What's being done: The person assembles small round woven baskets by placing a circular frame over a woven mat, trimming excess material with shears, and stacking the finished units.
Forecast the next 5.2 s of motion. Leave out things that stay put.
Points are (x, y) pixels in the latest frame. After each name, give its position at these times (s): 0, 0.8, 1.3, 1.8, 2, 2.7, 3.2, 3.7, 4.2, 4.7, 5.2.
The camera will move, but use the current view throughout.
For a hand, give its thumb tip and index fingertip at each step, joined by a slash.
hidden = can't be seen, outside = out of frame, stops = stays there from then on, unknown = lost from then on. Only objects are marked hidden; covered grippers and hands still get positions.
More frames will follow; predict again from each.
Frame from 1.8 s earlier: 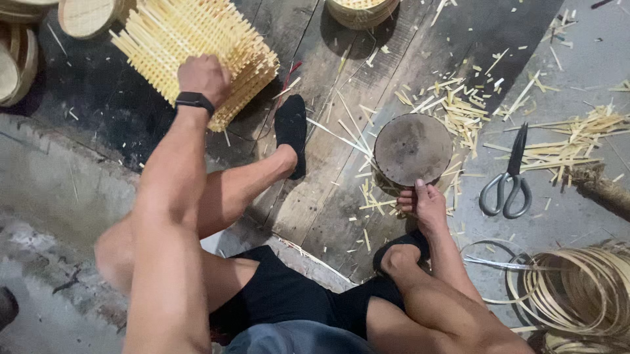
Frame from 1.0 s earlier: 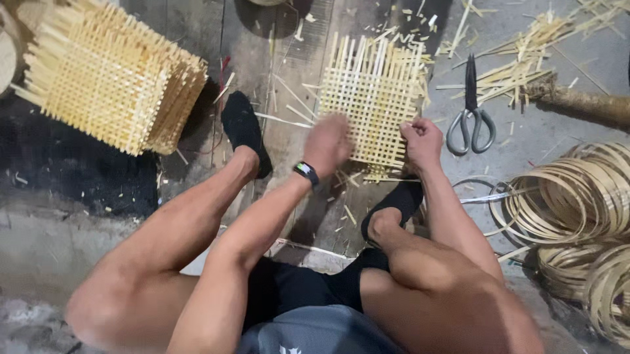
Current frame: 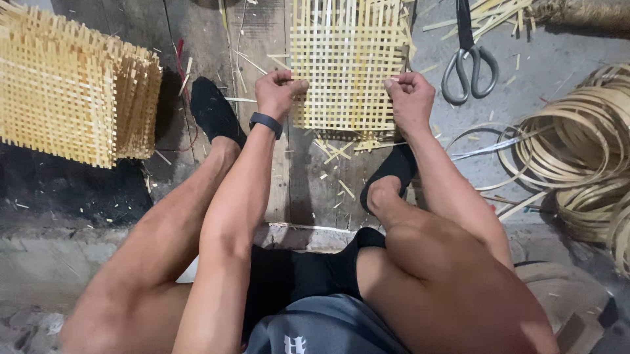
woven bamboo mat: (348, 65) (355, 76) stops
thin bamboo hoop: hidden hidden outside (428, 196) (411, 197) (389, 126) (377, 61) (376, 68) (358, 83) stops
left hand: (304, 83)/(294, 77) (284, 80)/(266, 71) (295, 49)/(283, 35) (393, 51)/(420, 118) (372, 54)/(394, 113) (334, 45)/(325, 72) (282, 36)/(291, 72) (285, 39)/(294, 71) (310, 77)/(306, 73) (309, 83)/(304, 74) (311, 85)/(305, 75)
right hand: (387, 82)/(393, 80) (604, 161)/(620, 158) outside (401, 135)/(409, 123) (380, 133)/(389, 126) (478, 67)/(453, 109) (480, 82)/(441, 107) (463, 86)/(444, 90) (402, 83)/(406, 77) stops

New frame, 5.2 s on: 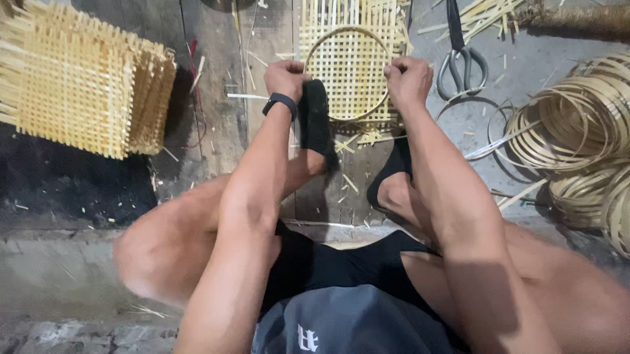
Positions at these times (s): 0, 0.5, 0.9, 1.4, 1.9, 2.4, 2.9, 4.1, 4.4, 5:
woven bamboo mat: (349, 65) (349, 68) (347, 67) (357, 68) (355, 71) (357, 69) (345, 70) (338, 82) (345, 69) hidden
thin bamboo hoop: (348, 74) (347, 78) (346, 75) (352, 76) (349, 77) (351, 78) (346, 73) (338, 83) (345, 73) hidden
left hand: (307, 76)/(301, 66) (307, 75)/(300, 71) (307, 72)/(303, 70) (345, 32)/(343, 28) (340, 35)/(340, 28) (343, 33)/(341, 27) (338, 29)/(337, 30) (308, 64)/(308, 70) (310, 69)/(309, 76) (334, 94)/(342, 85)
right hand: (389, 68)/(392, 64) (386, 74)/(391, 70) (383, 70)/(388, 78) (343, 123)/(339, 137) (343, 111)/(338, 127) (345, 120)/(345, 133) (353, 31)/(353, 20) (319, 36)/(340, 41) (375, 26)/(380, 31) (467, 22)/(433, 51)

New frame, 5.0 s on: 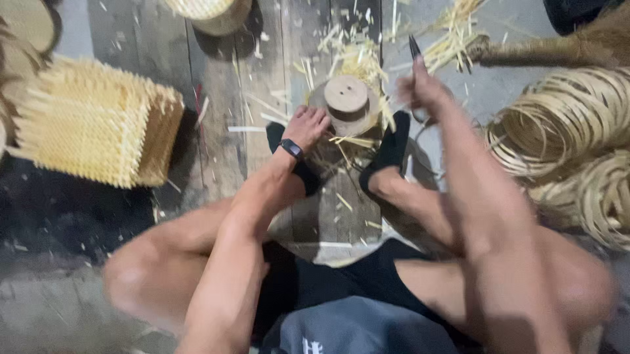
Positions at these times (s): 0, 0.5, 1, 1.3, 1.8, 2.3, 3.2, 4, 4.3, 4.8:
round wooden mold with knob: (345, 104) (331, 114) (340, 118) (342, 115) (338, 113) (336, 116) (340, 117) (337, 119) stops
large metal shears: (420, 74) (420, 74) (420, 74) (420, 74) (418, 96) (389, 120) (384, 109) (393, 108) (399, 105) (388, 118)
left hand: (319, 124)/(325, 116) (286, 129)/(284, 124) (288, 116)/(286, 111) (345, 124)/(322, 102) (355, 133)/(335, 96) (350, 137)/(339, 96) (354, 141)/(348, 97) (356, 140)/(336, 98) (356, 142)/(341, 98) (351, 149)/(346, 105)
right hand: (420, 60)/(400, 85) (338, 139)/(335, 93) (327, 136)/(323, 104) (373, 98)/(384, 79) (412, 119)/(416, 119) (382, 138)/(390, 139) (390, 122)/(403, 108) (393, 122)/(410, 107) (396, 120)/(416, 104) (402, 128)/(408, 120)

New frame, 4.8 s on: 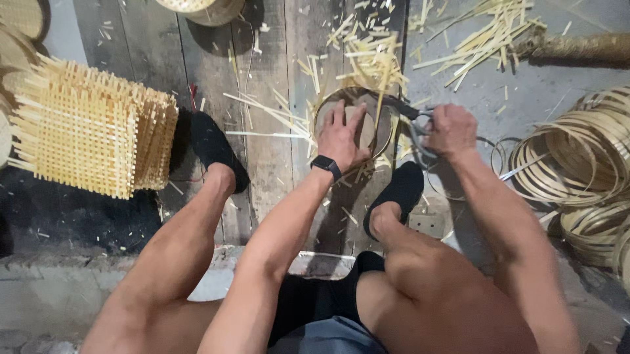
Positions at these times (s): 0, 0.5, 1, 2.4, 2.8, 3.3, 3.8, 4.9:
round wooden mold with knob: (352, 124) (347, 122) (349, 120) (349, 122) (350, 122) (361, 127) (360, 137) (370, 132)
large metal shears: (413, 114) (412, 107) (413, 108) (407, 104) (410, 106) (472, 70) (472, 61) (472, 61)
left hand: (365, 153)/(364, 104) (363, 151)/(352, 100) (367, 147)/(349, 98) (370, 146)/(359, 98) (363, 152)/(370, 103) (351, 102)/(332, 86) (345, 108)/(343, 99) (335, 135)/(332, 133)
right hand: (429, 125)/(438, 117) (428, 124)/(437, 111) (429, 120)/(438, 108) (427, 119)/(437, 108) (428, 110)/(440, 107) (438, 107)/(451, 93) (392, 122)/(398, 119) (400, 143)/(405, 143)

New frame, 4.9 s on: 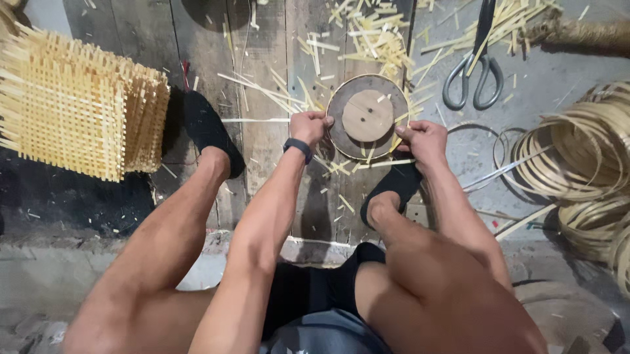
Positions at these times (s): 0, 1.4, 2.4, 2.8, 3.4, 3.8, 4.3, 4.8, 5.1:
woven bamboo mat: hidden (352, 103) outside outside outside outside outside stops
round wooden mold with knob: (368, 116) (381, 111) (423, 105) (418, 101) (413, 100) (411, 101) (367, 81) (354, 82) (355, 82)
thin bamboo hoop: (368, 116) (352, 103) outside outside outside outside outside stops
left hand: (331, 119)/(328, 117) (315, 81)/(323, 82) (261, 28)/(271, 4) outside outside outside (335, 67)/(333, 61) (141, 68)/(105, 43) (130, 99)/(118, 103)
right hand: (399, 128)/(404, 128) (398, 106)/(388, 92) (449, 108)/(427, 97) (441, 104)/(425, 90) (437, 105)/(422, 93) (435, 106)/(418, 93) (401, 72)/(375, 63) (383, 104)/(377, 107) (387, 105)/(377, 114)

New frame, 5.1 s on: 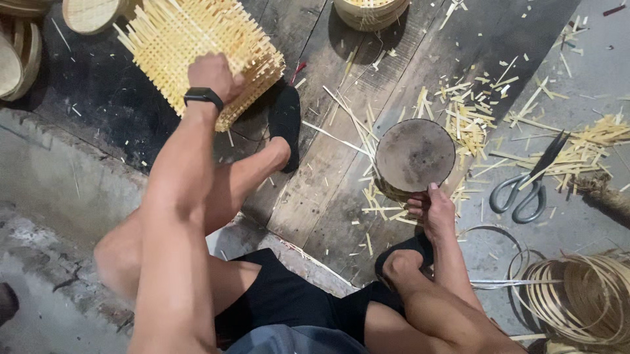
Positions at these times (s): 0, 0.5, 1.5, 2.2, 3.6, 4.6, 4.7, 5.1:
woven bamboo mat: (187, 49) (221, 57) (227, 60) (427, 143) (435, 148) stops
thin bamboo hoop: hidden hidden hidden hidden (516, 246) (457, 222) (466, 209) (478, 161)
left hand: (234, 73)/(222, 71) (262, 112)/(222, 59) (194, 8)/(196, 15) (383, 144)/(365, 118) (388, 122)/(375, 94) (451, 149)/(452, 162) (442, 142)/(446, 154) (417, 125)/(419, 137)
right hand: (434, 185)/(420, 189) (434, 185)/(419, 193) (447, 183)/(434, 182) (438, 172)/(447, 166) (482, 251)/(486, 247) (539, 187)/(524, 205) (552, 185)/(529, 205) (565, 199)/(515, 190)

